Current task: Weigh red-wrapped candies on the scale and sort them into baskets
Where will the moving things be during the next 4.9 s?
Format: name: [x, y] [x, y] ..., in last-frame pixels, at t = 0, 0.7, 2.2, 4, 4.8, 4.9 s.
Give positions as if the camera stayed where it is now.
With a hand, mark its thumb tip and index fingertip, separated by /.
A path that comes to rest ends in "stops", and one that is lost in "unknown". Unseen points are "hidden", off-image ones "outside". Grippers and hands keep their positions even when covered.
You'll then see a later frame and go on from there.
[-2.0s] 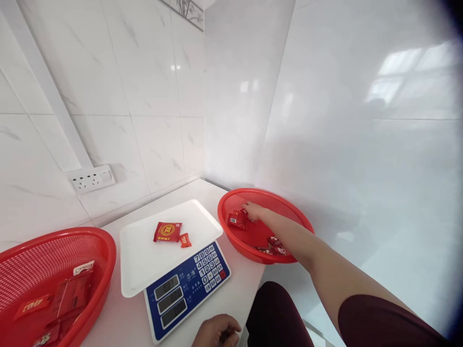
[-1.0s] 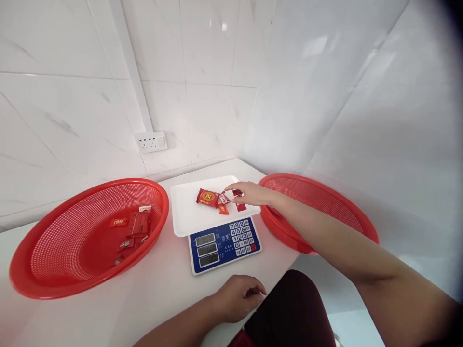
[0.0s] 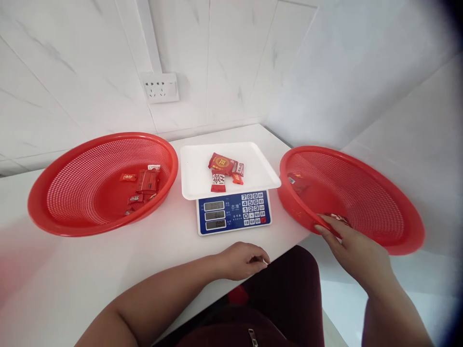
red plastic basket: [347, 200] [365, 203] [368, 199] stops
dark red packet with white lettering: hidden hidden hidden [331, 177] [252, 171] [252, 176]
bunch of red-wrapped candies: [339, 220] [339, 220] [339, 220] [349, 180] [275, 170] [277, 169]
right hand: [318, 225]/[318, 216] [304, 219]/[308, 210] [317, 194]/[318, 182] [346, 183]/[349, 187] [264, 170]/[275, 170] [272, 166]/[282, 169]

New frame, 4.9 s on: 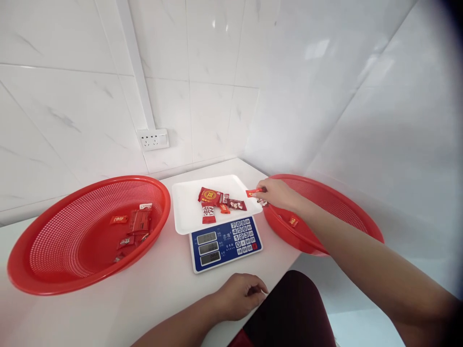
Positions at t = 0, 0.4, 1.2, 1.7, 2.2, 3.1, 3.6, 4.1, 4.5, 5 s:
bunch of red-wrapped candies: [257, 197] [267, 272] [250, 274] [255, 277] [255, 278] [252, 276] [254, 277] [315, 211] [328, 234] [328, 234]
left hand: [265, 297]/[270, 295] [261, 277]/[265, 261] [250, 263]/[260, 260] [260, 273]/[254, 249] [266, 284]/[249, 246] [256, 267]/[255, 255] [253, 270]/[249, 247] [258, 274]/[259, 259] [260, 278]/[265, 273] [240, 246]/[246, 240]
right hand: [252, 195]/[260, 197] [259, 264]/[261, 268] [253, 261]/[248, 260] [258, 265]/[257, 268] [256, 264]/[252, 263] [255, 264]/[247, 261] [253, 262]/[248, 257] [317, 207]/[318, 199] [303, 230]/[297, 222] [245, 272]/[246, 283]

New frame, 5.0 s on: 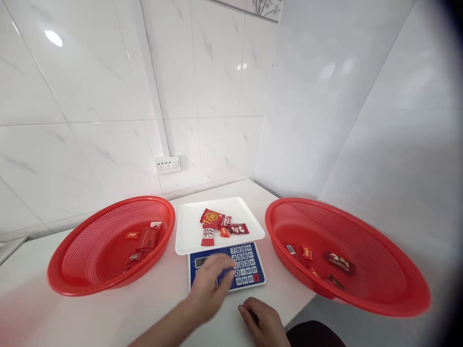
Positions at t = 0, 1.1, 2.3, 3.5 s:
dark red packet with white lettering: [239, 229] [239, 229] [232, 223] [230, 224]
left hand: [230, 273]/[238, 267] [236, 221]/[229, 209] [233, 223]/[229, 215] unknown
right hand: [240, 305]/[243, 320] [242, 312]/[243, 321] stops

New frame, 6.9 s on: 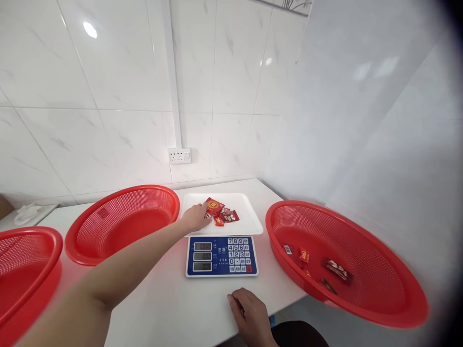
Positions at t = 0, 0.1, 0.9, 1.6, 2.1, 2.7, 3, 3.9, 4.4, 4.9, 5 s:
large red packet with gold emblem: [213, 206] [213, 206] [215, 208] [214, 204] [241, 255] [240, 265] [242, 267] [157, 216] stops
small orange-red candy: [219, 222] [219, 222] [219, 222] [219, 222] [219, 222] [219, 222] [219, 222] [219, 222] [216, 215] [139, 235] [139, 235]
red and white patterned packet: [207, 216] [205, 215] hidden hidden [144, 243] stops
left hand: [211, 218]/[208, 209] [206, 217]/[206, 208] [211, 214]/[216, 204] [211, 217]/[215, 189] [239, 271]/[239, 227] [230, 265]/[236, 274] [235, 273]/[245, 279] [188, 219]/[190, 217] [214, 219]/[218, 211] [191, 207]/[190, 203] [211, 213]/[210, 205]
right hand: [231, 296]/[232, 306] [231, 296]/[232, 306] [231, 296]/[232, 306] [231, 292]/[233, 303] [251, 250]/[241, 241] [265, 256]/[249, 251] [261, 249]/[262, 261] [220, 290]/[218, 297] stops

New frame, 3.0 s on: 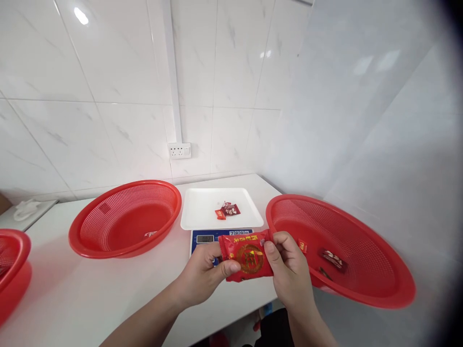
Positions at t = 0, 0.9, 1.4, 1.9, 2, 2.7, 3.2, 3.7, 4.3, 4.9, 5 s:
large red packet with gold emblem: [247, 256] [156, 211] stops
small orange-red candy: [220, 214] [220, 214] [216, 209] [140, 229] stops
slim red candy with white label: [227, 204] [227, 204] [227, 204] [227, 204] [227, 204] [227, 207] [221, 281] [181, 238] [154, 222] [155, 213] [156, 214]
dark red packet with white lettering: [231, 210] [231, 210] [231, 210] [231, 210] [231, 210] [233, 209] [226, 274] [190, 223] hidden hidden hidden
left hand: [242, 261]/[250, 267] [192, 212]/[194, 210] [216, 213]/[220, 205] [194, 201]/[193, 197] [213, 207]/[212, 199] [237, 212]/[235, 204] [234, 277]/[229, 275] [188, 224]/[186, 234] [164, 213]/[161, 212] [165, 211]/[163, 206] [166, 214]/[165, 207]
right hand: [266, 239]/[266, 250] [223, 280]/[222, 286] [224, 281]/[223, 287] [224, 281]/[223, 289] [224, 281]/[223, 289] [225, 281]/[224, 285] [232, 274]/[230, 288] [234, 273]/[236, 288] [230, 276]/[233, 290] stops

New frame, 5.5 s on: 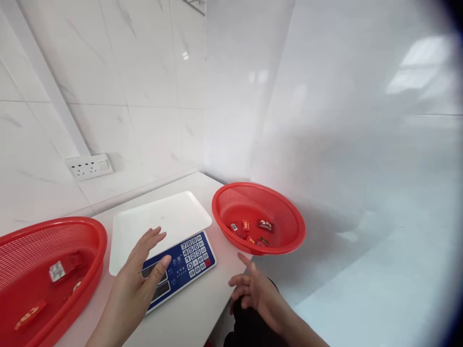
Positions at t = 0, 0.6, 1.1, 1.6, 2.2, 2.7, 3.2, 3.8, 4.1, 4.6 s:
red plastic basket: [258, 218] [254, 219] [258, 210] [226, 198] [172, 177] [161, 175] [248, 179] [258, 213] [246, 216] [247, 216]
slim red candy with white label: [53, 302] [47, 329] stops
left hand: [166, 255]/[163, 232] [140, 247]/[139, 224] [154, 243]/[157, 227] [176, 249]/[181, 227] [118, 232]/[102, 223] [108, 231]/[101, 222] [110, 229]/[102, 219] [121, 227]/[112, 217] [120, 228]/[111, 218] [150, 242]/[150, 227]
right hand: [248, 260]/[234, 257] [272, 237]/[263, 241] [276, 251]/[278, 244] [261, 243]/[259, 235] [201, 210]/[211, 189] [201, 208]/[214, 183] [256, 218]/[270, 202] [274, 240]/[281, 230] [269, 241]/[279, 229] [194, 298]/[189, 295]

